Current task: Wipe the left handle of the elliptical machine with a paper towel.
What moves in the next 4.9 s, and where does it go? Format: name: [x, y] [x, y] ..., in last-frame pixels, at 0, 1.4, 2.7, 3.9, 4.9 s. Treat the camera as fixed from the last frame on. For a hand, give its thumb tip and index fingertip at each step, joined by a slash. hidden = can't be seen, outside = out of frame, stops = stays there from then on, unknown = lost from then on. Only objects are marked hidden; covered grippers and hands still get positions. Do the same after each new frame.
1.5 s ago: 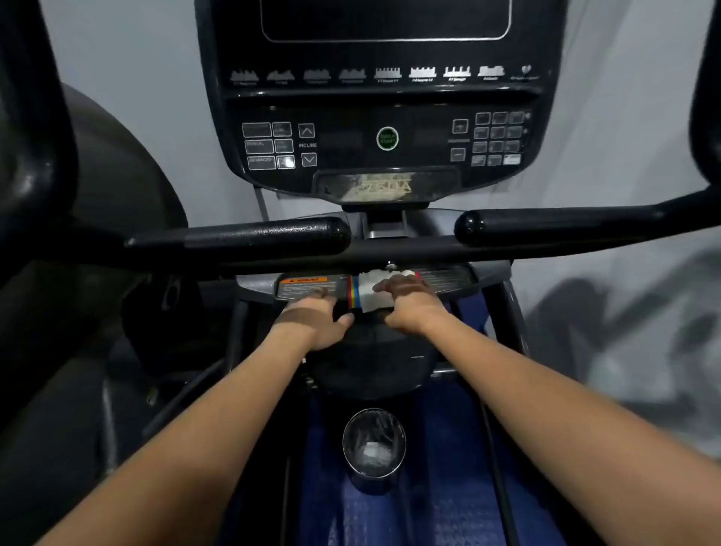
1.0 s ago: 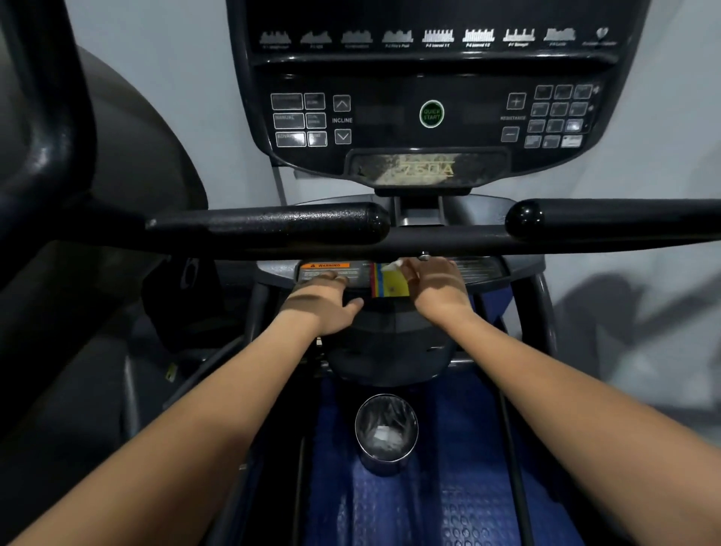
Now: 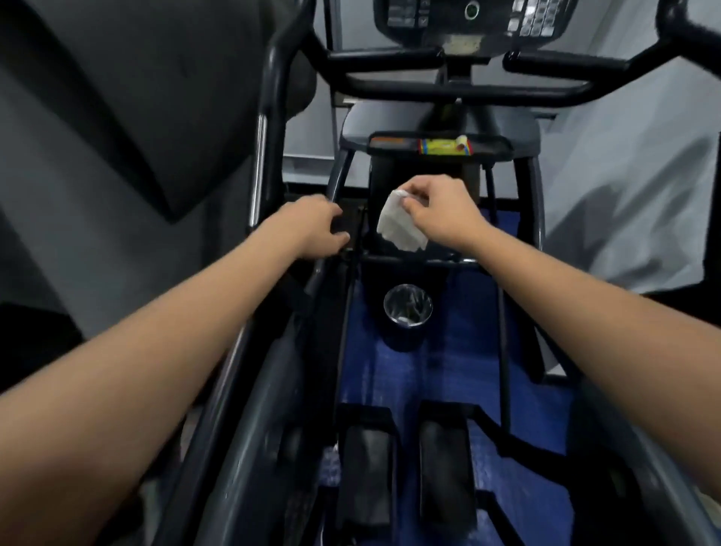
white paper towel: [399, 223] [180, 500] [184, 479] [194, 435] [210, 404]
left hand: [349, 233]/[337, 207] outside [156, 495]/[156, 463] [140, 513]/[168, 486] [212, 409]/[212, 428]
right hand: [408, 196]/[398, 198] [194, 538]/[174, 518] [188, 479]/[176, 436] [205, 406]/[194, 397] [226, 365]/[213, 349]

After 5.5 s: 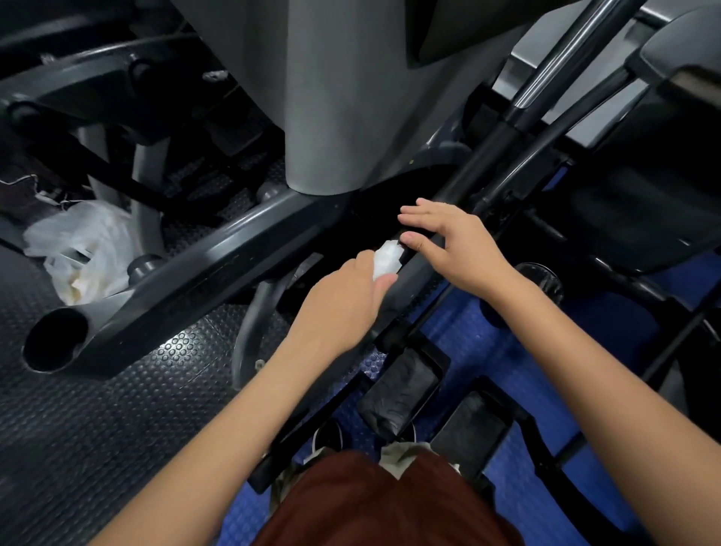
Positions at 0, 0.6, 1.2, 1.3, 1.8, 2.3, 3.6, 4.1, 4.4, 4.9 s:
white paper towel: [388, 259] [384, 258] [373, 251] [369, 277] [372, 275] [375, 272] [363, 277] [363, 280] [428, 219] [363, 283]
left hand: [391, 273]/[371, 264] [391, 268]/[370, 274] [381, 255]/[369, 283] [373, 293]/[351, 289] [388, 230]/[389, 273] [380, 291]/[353, 287] [384, 279]/[357, 308] [377, 295]/[353, 288] [436, 237]/[406, 227] [397, 236]/[393, 287]
right hand: [405, 235]/[401, 215] [406, 235]/[402, 214] [404, 234]/[401, 214] [404, 234]/[401, 214] [405, 234]/[401, 214] [405, 234]/[401, 215] [423, 227]/[421, 207] [454, 196]/[446, 183] [456, 190]/[454, 168] [454, 192]/[453, 170]

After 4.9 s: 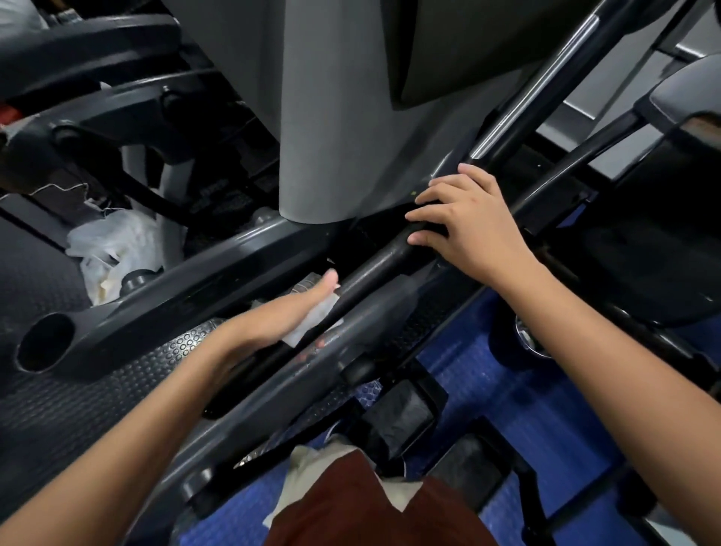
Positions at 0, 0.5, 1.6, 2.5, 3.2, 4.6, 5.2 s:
white paper towel: [309, 320] [331, 300] [370, 278] [394, 250] [336, 296] [320, 303] [438, 211]
left hand: [340, 277]/[345, 325] [335, 315]/[317, 317] [373, 301]/[346, 288] [408, 262]/[382, 267] [359, 270]/[351, 319] [339, 310]/[320, 330] [452, 227]/[429, 210]
right hand: [411, 236]/[413, 214] [413, 222]/[410, 214] [405, 220]/[400, 214] [408, 220]/[404, 216] [406, 218]/[402, 217] [407, 221]/[403, 219] [501, 120]/[499, 104]

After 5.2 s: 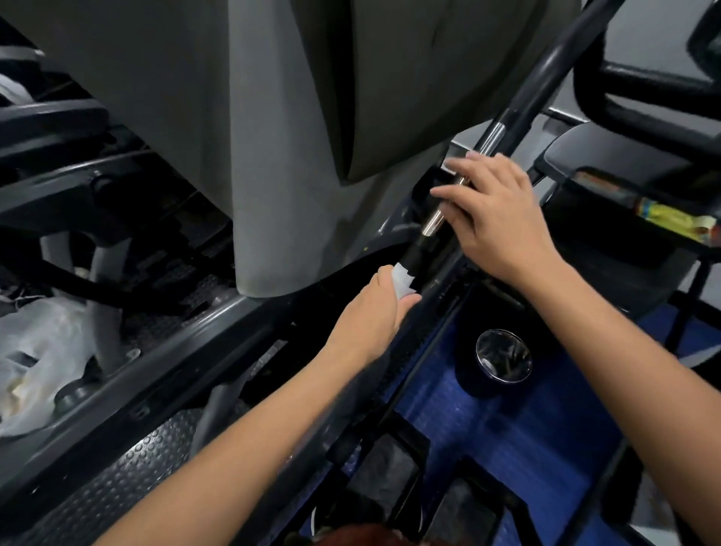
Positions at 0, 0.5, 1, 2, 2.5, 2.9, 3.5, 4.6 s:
white paper towel: [401, 280] [392, 293] [425, 244] [453, 197] [441, 223] [443, 212] [454, 207] [454, 188]
left hand: [416, 295]/[392, 279] [405, 305]/[388, 301] [441, 256]/[419, 230] [470, 194]/[455, 204] [459, 233]/[435, 220] [444, 175]/[448, 231] [464, 212]/[460, 207] [479, 134]/[497, 180]
right hand: [445, 205]/[440, 191] [470, 160]/[460, 147] [472, 159]/[459, 143] [488, 130]/[480, 114] [493, 126]/[480, 128] [495, 125]/[479, 127] [502, 118]/[500, 88] [530, 70]/[505, 74]

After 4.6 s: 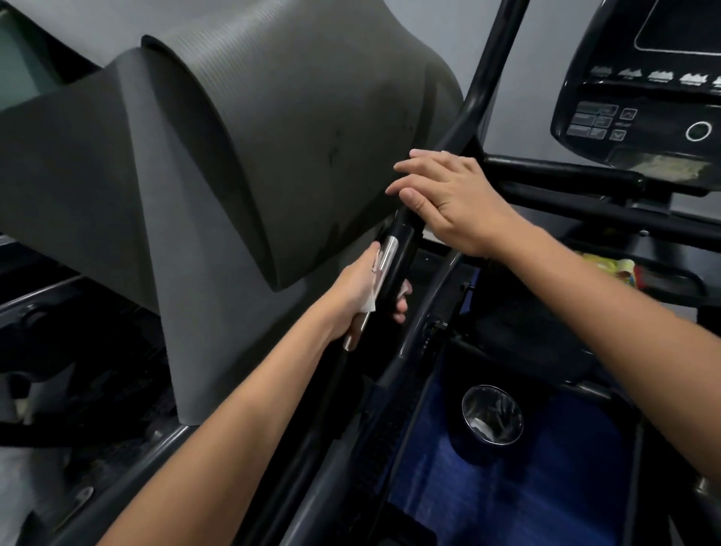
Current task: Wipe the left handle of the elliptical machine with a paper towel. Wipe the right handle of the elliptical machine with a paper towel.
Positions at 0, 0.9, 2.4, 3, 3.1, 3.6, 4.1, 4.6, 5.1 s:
white paper towel: [370, 295] [388, 282] [425, 167] [446, 149] [441, 162] [456, 134] [452, 147] [458, 138] [455, 138]
left hand: [382, 243]/[408, 282] [398, 289]/[366, 267] [448, 162]/[424, 190] [459, 152]/[428, 161] [451, 172]/[419, 155] [473, 134]/[452, 160] [451, 168]/[429, 157] [478, 111]/[476, 146] [452, 151]/[438, 126]
right hand: [406, 189]/[390, 191] [421, 169]/[399, 160] [450, 143]/[431, 136] [462, 141]/[445, 128] [462, 141]/[446, 128] [473, 131]/[455, 125] [508, 131]/[492, 125] [510, 169]/[507, 155] [510, 168]/[509, 163]

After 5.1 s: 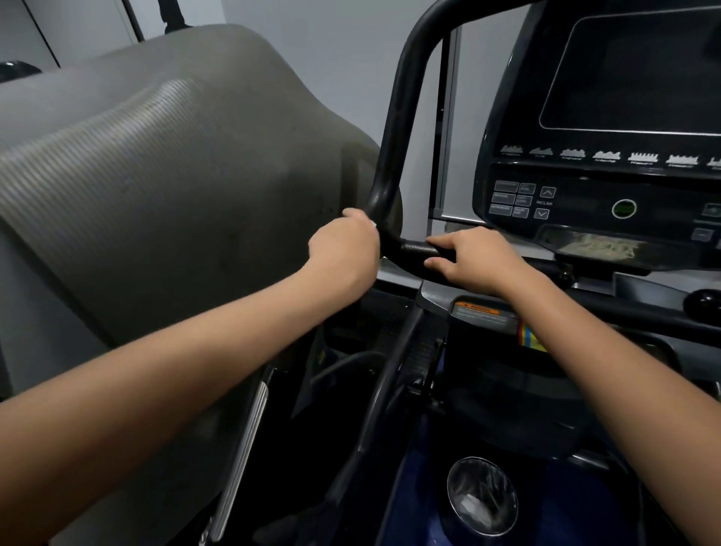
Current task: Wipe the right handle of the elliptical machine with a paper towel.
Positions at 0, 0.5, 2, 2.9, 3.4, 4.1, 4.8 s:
white paper towel: [354, 237] [348, 240] [380, 181] [382, 175] [372, 226] [374, 225] [376, 211]
left hand: [358, 247]/[342, 220] [366, 252]/[326, 268] [388, 195]/[386, 203] [408, 182]/[393, 206] [355, 254]/[346, 243] [365, 247]/[353, 229] [377, 235]/[365, 224]
right hand: [427, 259]/[430, 250] [427, 258]/[430, 250] [424, 254]/[427, 239] stops

